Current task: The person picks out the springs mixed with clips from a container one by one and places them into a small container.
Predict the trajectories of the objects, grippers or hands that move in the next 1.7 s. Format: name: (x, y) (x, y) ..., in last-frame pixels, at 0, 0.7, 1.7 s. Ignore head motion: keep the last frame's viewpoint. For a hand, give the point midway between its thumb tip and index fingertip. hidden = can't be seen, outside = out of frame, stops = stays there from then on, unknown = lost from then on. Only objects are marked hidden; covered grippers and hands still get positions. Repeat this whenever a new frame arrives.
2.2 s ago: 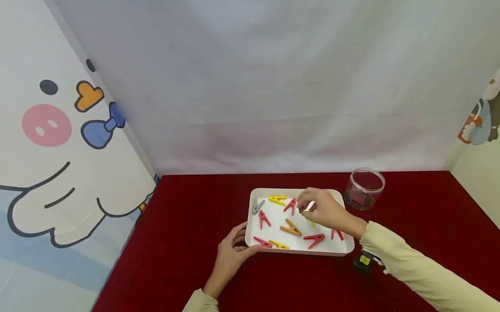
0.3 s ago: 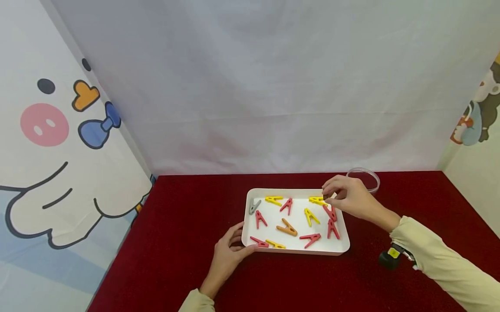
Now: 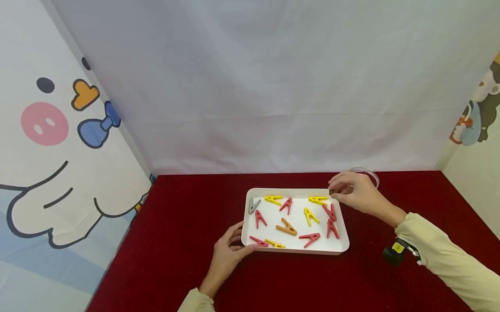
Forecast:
small metal spring: (330, 192) (347, 182) (355, 178)
right hand: (323, 191) (337, 180) (346, 177)

